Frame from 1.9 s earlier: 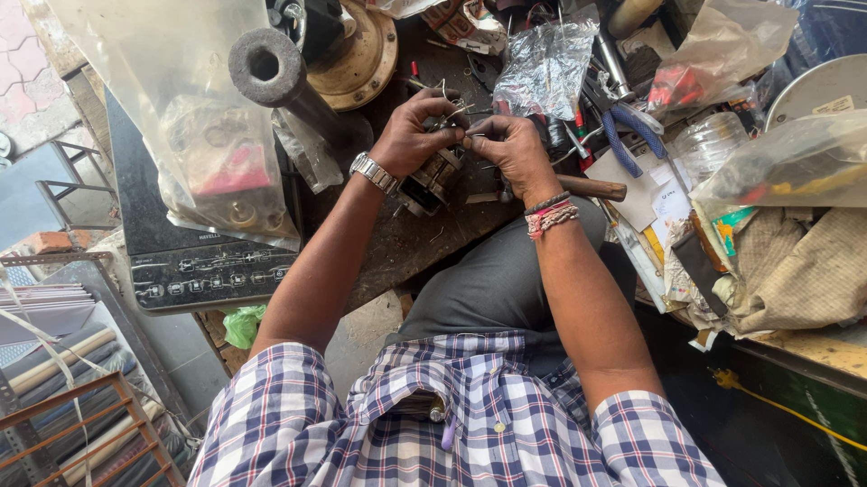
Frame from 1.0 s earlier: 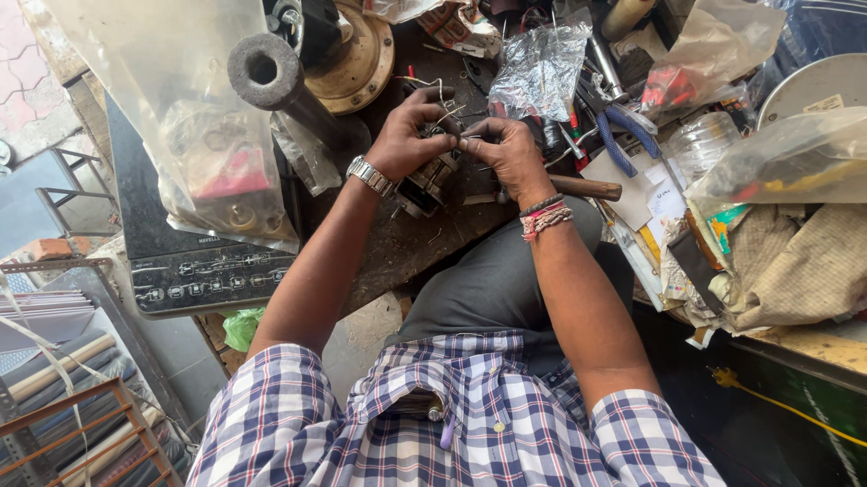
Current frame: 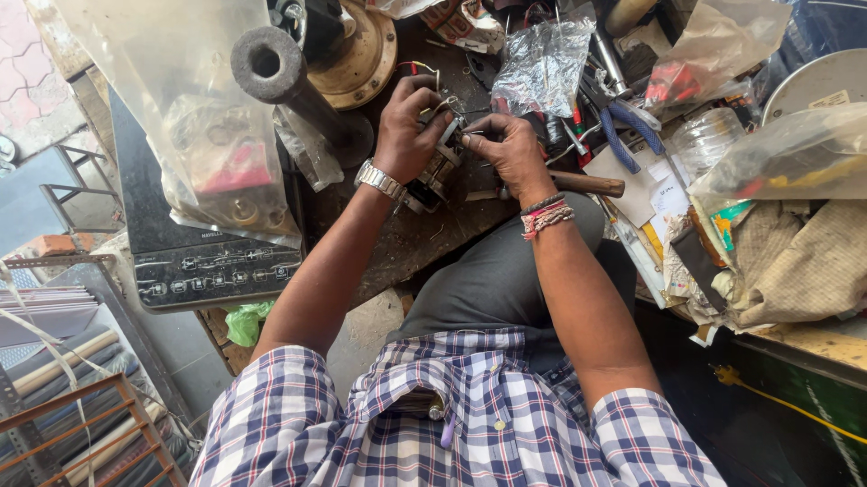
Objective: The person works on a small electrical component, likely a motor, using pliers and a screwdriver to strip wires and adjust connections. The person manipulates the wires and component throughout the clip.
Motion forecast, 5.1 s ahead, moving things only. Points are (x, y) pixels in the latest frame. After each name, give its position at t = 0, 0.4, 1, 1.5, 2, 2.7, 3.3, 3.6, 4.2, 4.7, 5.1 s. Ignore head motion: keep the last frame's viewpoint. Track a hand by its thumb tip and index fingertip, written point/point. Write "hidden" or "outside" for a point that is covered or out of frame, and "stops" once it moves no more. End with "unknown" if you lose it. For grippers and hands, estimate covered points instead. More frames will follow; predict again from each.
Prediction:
left hand: (449, 116)/(440, 107) (453, 127)/(444, 121) (459, 126)/(455, 110) (460, 141)/(454, 114) (458, 138)/(462, 114) (459, 141)/(461, 127) (461, 139)/(456, 112) (459, 141)/(457, 127) stops
right hand: (463, 139)/(463, 131) (463, 139)/(464, 134) (461, 142)/(462, 133) (461, 139)/(464, 135) (471, 139)/(475, 131) (482, 134)/(480, 124) (469, 123)/(480, 117) (477, 142)/(483, 131) (474, 141)/(470, 132) (475, 128)/(486, 123) (485, 146)/(490, 131)

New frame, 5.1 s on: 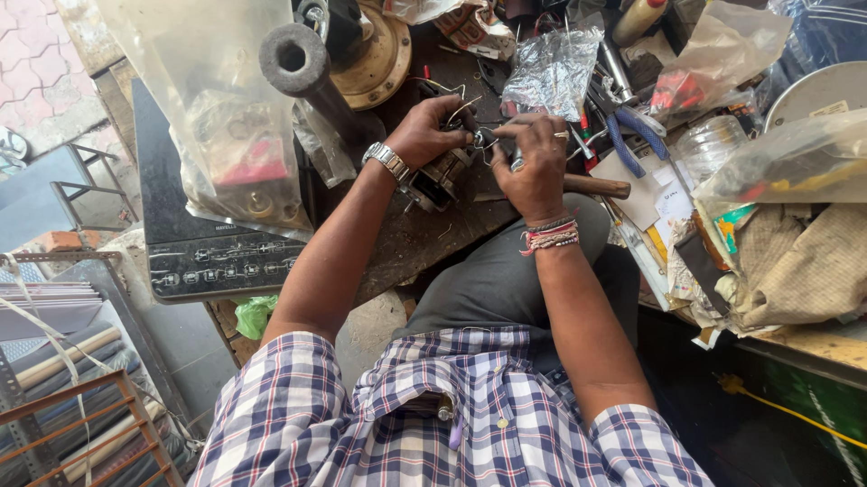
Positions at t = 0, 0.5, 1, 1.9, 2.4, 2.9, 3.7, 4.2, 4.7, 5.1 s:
right hand: (495, 148)/(501, 133) (481, 149)/(475, 140) (475, 132)/(480, 125) (502, 132)/(488, 116) (481, 155)/(488, 143) (478, 151)/(484, 143) (482, 166)/(472, 149) (490, 168)/(474, 146) (600, 138)/(614, 108) (610, 157)/(628, 125)

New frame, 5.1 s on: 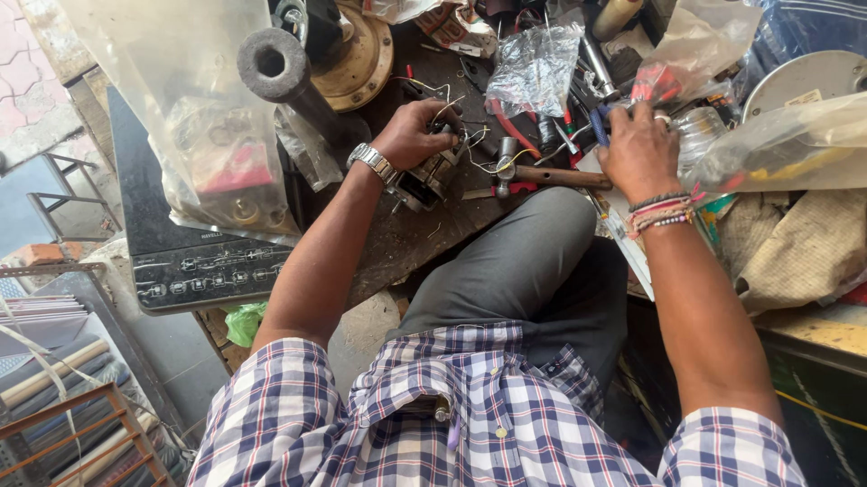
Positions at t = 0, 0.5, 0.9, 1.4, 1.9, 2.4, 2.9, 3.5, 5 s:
blue-handled long-nose pliers: (601, 115) (601, 115) (601, 115) (601, 115) (601, 115) (601, 115) (601, 115) (605, 115) (547, 119)
left hand: (453, 140)/(456, 126) (449, 138)/(456, 118) (451, 137)/(453, 106) (451, 140)/(447, 102) (451, 138)/(449, 95) (451, 141)/(449, 104) (452, 139)/(450, 103) (455, 139)/(458, 116) (458, 140)/(460, 130)
right hand: (599, 152)/(616, 120) (476, 133)/(455, 125) (462, 133)/(456, 126) (458, 128)/(475, 133) (472, 114)/(451, 105) (461, 133)/(458, 130) (465, 130)/(478, 127) (610, 151)/(628, 131) (590, 116)/(583, 114)

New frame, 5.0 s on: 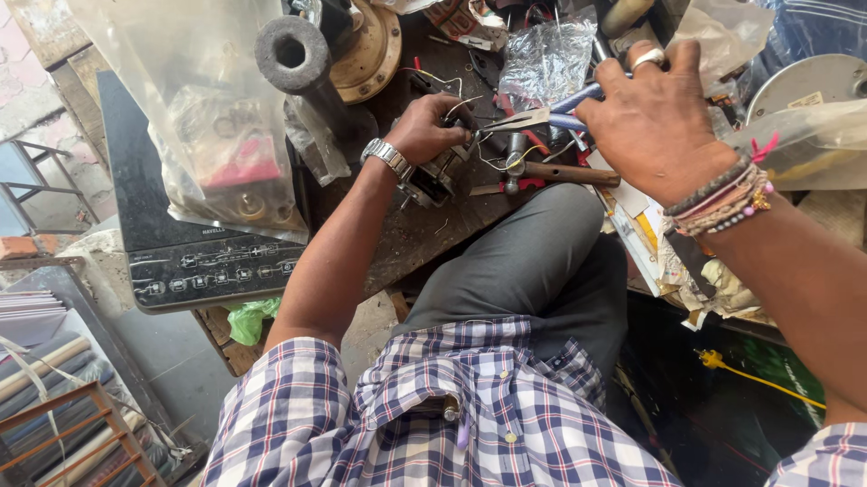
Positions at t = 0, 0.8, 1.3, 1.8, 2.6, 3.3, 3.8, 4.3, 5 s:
blue-handled long-nose pliers: (555, 116) (542, 106) (539, 102) (537, 109) (549, 116) (540, 114) (540, 112) (539, 122) (552, 107)
right hand: (604, 115)/(596, 113) (588, 99)/(572, 98) (584, 100)/(568, 93) (535, 104)/(597, 110) (572, 141)/(583, 109) (562, 141)/(572, 106) (565, 141)/(573, 103) (546, 142)/(576, 122) (607, 106)/(605, 109)

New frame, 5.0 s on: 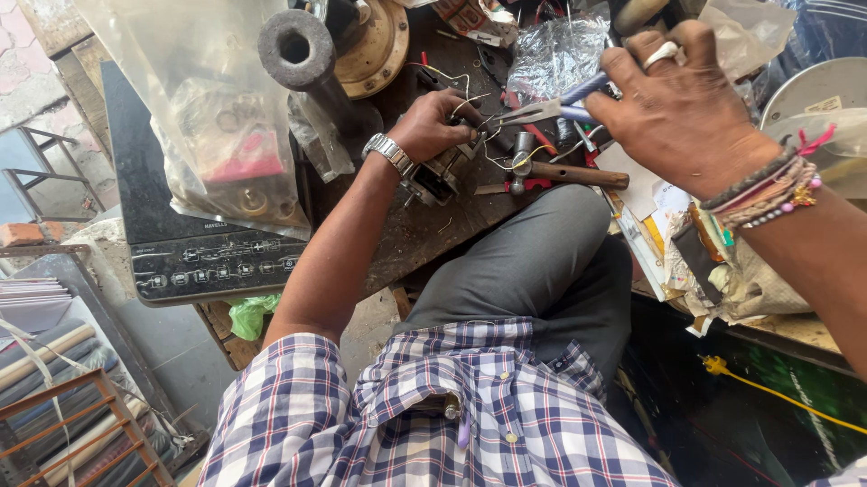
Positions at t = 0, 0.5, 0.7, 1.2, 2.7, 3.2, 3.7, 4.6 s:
blue-handled long-nose pliers: (564, 107) (549, 102) (550, 97) (547, 109) (633, 126) (638, 133) stops
left hand: (473, 135)/(481, 121) (472, 134)/(481, 122) (473, 135)/(479, 121) (472, 136)/(478, 120) (462, 126)/(472, 108) (469, 123)/(471, 106) (468, 127)/(476, 103) (460, 122)/(468, 112)
right hand: (620, 107)/(618, 110) (595, 88)/(594, 96) (593, 81)/(597, 85) (565, 134)/(592, 107) (635, 182)/(652, 146) (490, 139)/(495, 129) (481, 150)/(480, 133) (500, 139)/(506, 121)

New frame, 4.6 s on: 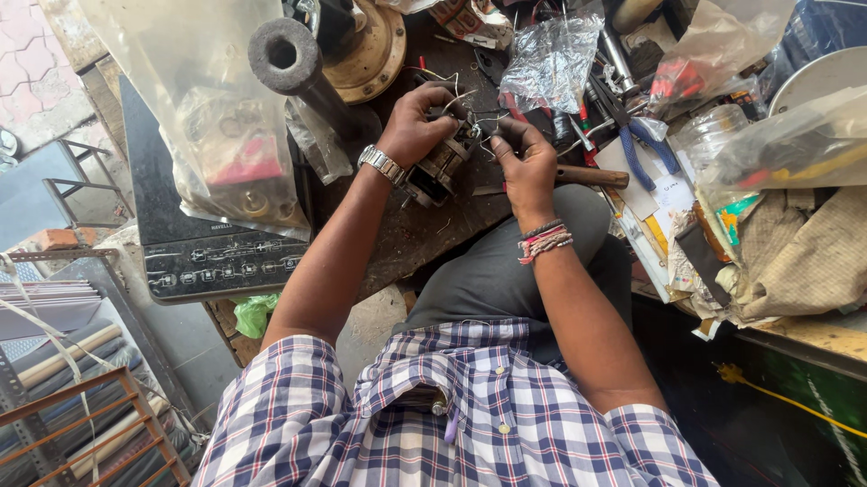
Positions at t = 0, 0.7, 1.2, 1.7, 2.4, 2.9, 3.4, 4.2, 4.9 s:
left hand: (453, 124)/(461, 114) (466, 134)/(463, 119) (466, 134)/(463, 121) (463, 134)/(464, 121) (463, 136)/(480, 124) (462, 135)/(474, 105) (466, 134)/(470, 122) (477, 129)/(473, 109) (451, 119)/(451, 105)
right hand: (493, 139)/(499, 121) (483, 144)/(486, 136) (475, 158)/(475, 157) (488, 134)/(494, 130) (486, 129)/(497, 107) (483, 124)/(484, 120) (479, 152)/(484, 148) (469, 158)/(474, 155) (468, 154)/(474, 149)

